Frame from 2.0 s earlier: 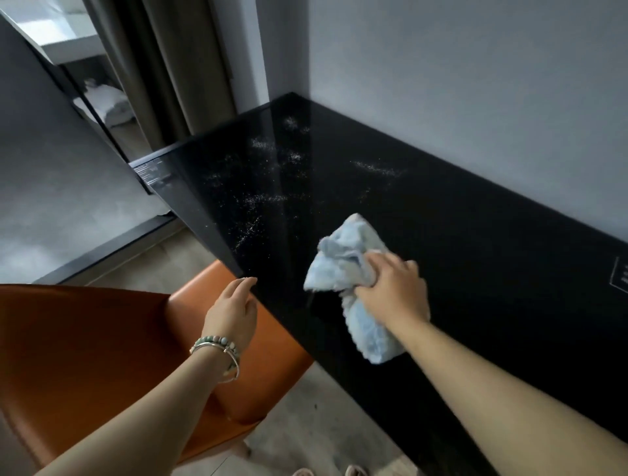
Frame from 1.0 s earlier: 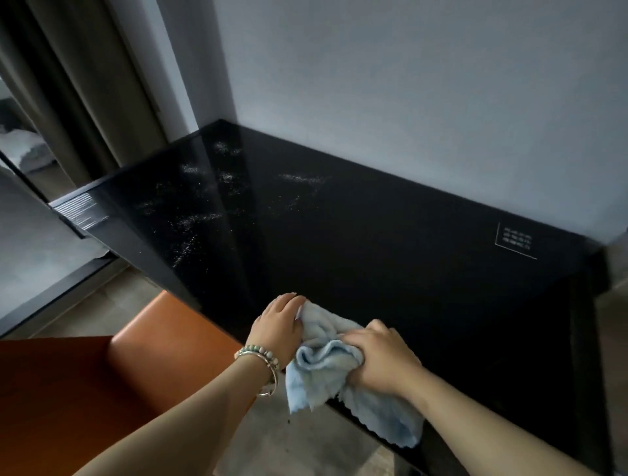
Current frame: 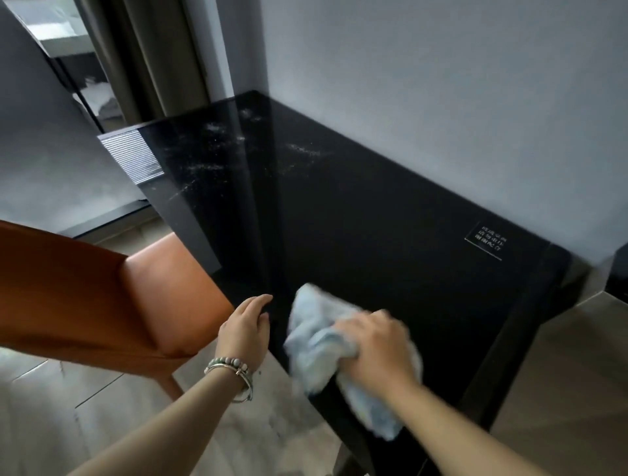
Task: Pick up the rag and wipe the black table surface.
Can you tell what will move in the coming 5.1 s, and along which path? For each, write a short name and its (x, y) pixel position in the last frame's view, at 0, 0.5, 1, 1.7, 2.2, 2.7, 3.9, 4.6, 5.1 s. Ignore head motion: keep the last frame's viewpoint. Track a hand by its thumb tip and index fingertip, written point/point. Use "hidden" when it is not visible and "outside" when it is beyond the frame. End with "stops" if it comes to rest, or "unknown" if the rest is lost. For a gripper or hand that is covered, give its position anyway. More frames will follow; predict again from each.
light blue rag: (345, 355) (320, 404) (526, 311) (521, 278) (523, 296) (407, 441) (268, 241) (256, 224) (297, 213)
left hand: (262, 311)/(268, 291) (275, 320)/(278, 300) (411, 325)/(396, 293) (426, 323)/(398, 289) (404, 314)/(390, 295) (292, 400)/(289, 366) (173, 225)/(174, 207) (226, 198)/(227, 175) (249, 204)/(250, 177)
right hand: (336, 342)/(330, 322) (299, 392)/(302, 376) (515, 307)/(516, 286) (516, 280)/(510, 257) (521, 302)/(516, 275) (394, 441)/(388, 412) (236, 230)/(257, 212) (234, 219)/(250, 203) (276, 211)/(286, 196)

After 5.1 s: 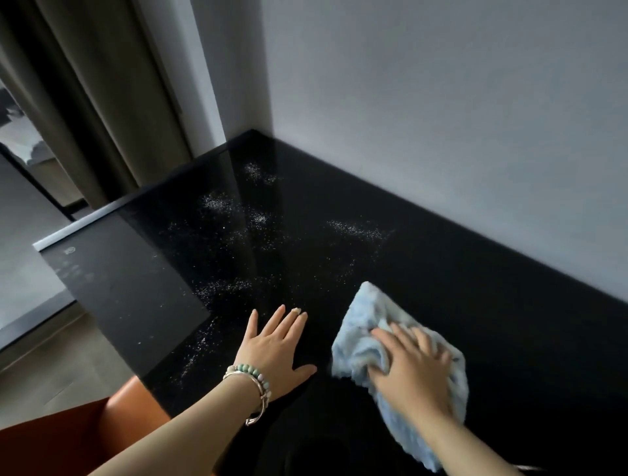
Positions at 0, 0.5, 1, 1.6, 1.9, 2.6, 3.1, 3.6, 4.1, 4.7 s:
light blue rag: (399, 368) (406, 328) (431, 322) (412, 318) (485, 287) (464, 260) (437, 247) (412, 269) (404, 286) (428, 316)
left hand: (317, 360)/(304, 304) (318, 358)/(307, 310) (314, 352)/(308, 310) (326, 316)/(298, 259) (326, 318)/(299, 259) (327, 316)/(299, 258) (326, 317)/(300, 258) (326, 316)/(299, 257) (326, 316)/(298, 258) (298, 335)/(279, 275)
right hand: (362, 365)/(368, 331) (382, 312)/(382, 284) (398, 308)/(404, 286) (384, 308)/(384, 284) (471, 260)/(490, 260) (440, 239)/(470, 223) (424, 226)/(435, 220) (395, 255)/(397, 240) (388, 269)/(390, 258) (409, 292)/(413, 284)

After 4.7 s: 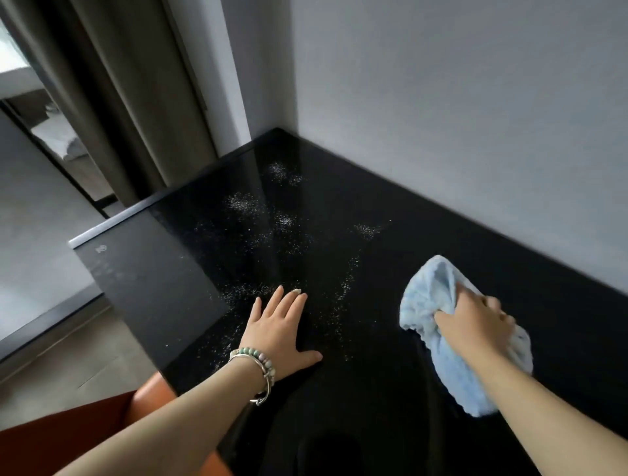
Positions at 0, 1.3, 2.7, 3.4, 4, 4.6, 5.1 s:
light blue rag: (463, 334) (337, 409) (222, 448) (295, 394) (305, 428) (373, 389) (407, 366)
left hand: (324, 348)/(304, 282) (265, 396)/(239, 329) (144, 404)/(142, 360) (162, 380)/(163, 342) (214, 357)/(231, 313) (281, 345)/(275, 305) (288, 349)/(279, 303)
right hand: (442, 306)/(447, 298) (307, 385)/(307, 343) (186, 466)/(177, 432) (264, 386)/(259, 358) (276, 415)/(272, 389) (342, 373)/(343, 329) (371, 341)/(388, 306)

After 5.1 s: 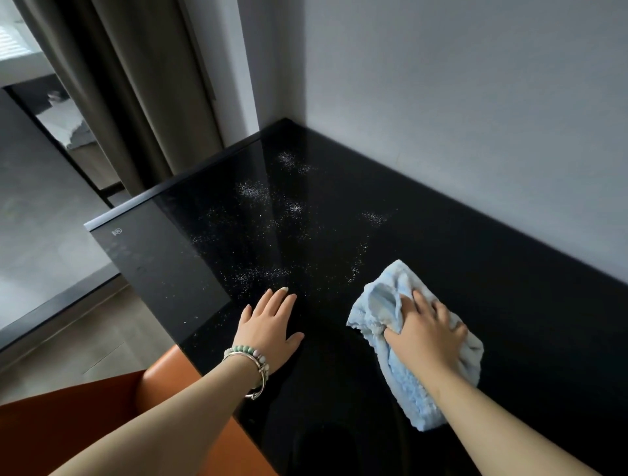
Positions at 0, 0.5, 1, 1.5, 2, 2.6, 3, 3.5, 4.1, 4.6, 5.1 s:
light blue rag: (415, 343) (379, 346) (406, 320) (441, 301) (444, 283) (419, 252) (455, 227) (428, 223) (414, 244) (419, 261) (411, 282)
left hand: (302, 327)/(292, 285) (312, 308)/(300, 260) (331, 302)/(315, 249) (335, 303)/(314, 249) (339, 259)/(322, 225) (338, 245)/(327, 230) (328, 240)/(328, 231) (324, 241)/(326, 228) (323, 242)/(326, 230) (319, 245)/(324, 227) (279, 269)/(284, 247)
right hand: (381, 320)/(397, 288) (348, 343)/(338, 319) (378, 310)/(369, 285) (418, 279)/(423, 266) (422, 260)/(424, 254) (399, 236)/(401, 227) (443, 208)/(454, 205) (411, 209)/(414, 205) (398, 226)/(399, 216) (402, 244)/(406, 233) (392, 262)/(401, 252)

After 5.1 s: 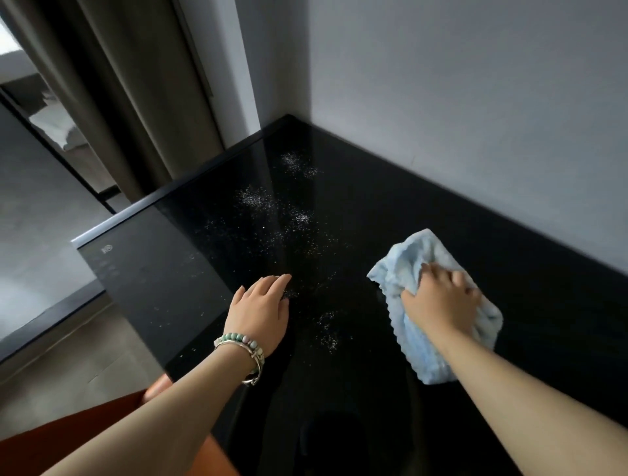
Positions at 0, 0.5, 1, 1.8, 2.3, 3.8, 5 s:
light blue rag: (435, 304) (392, 337) (364, 369) (196, 468) (294, 427) (376, 361) (347, 346)
left hand: (285, 293)/(289, 267) (242, 344)/(245, 311) (205, 378)/(207, 342) (94, 411)/(91, 377) (183, 389)/(179, 352) (239, 360)/(212, 313) (290, 333)/(255, 264)
right hand: (412, 281)/(422, 269) (372, 312)/(381, 291) (333, 345)/(343, 321) (157, 444)/(155, 418) (236, 447)/(250, 377) (330, 353)/(358, 311) (315, 330)/(310, 308)

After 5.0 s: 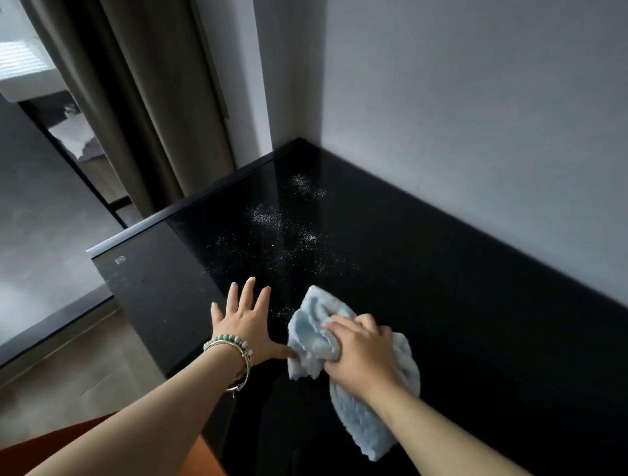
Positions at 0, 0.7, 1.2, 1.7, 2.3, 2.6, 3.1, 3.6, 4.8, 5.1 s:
light blue rag: (353, 365) (379, 336) (363, 304) (384, 318) (332, 360) (336, 360) (276, 419) (206, 465) outside (299, 462)
left hand: (297, 349)/(266, 280) (310, 341)/(288, 277) (309, 340)/(290, 277) (311, 340)/(288, 276) (233, 338)/(227, 310) (209, 368)/(188, 336) (166, 399)/(171, 359) (128, 414)/(131, 378) (72, 438)/(82, 390) (116, 410)/(129, 369)
right hand: (323, 347)/(318, 325) (354, 318)/(346, 295) (337, 293)/(338, 277) (358, 301)/(353, 284) (310, 338)/(307, 312) (311, 343)/(314, 315) (241, 429)/(245, 388) outside/(169, 444) (178, 453)/(183, 438) (282, 428)/(293, 417)

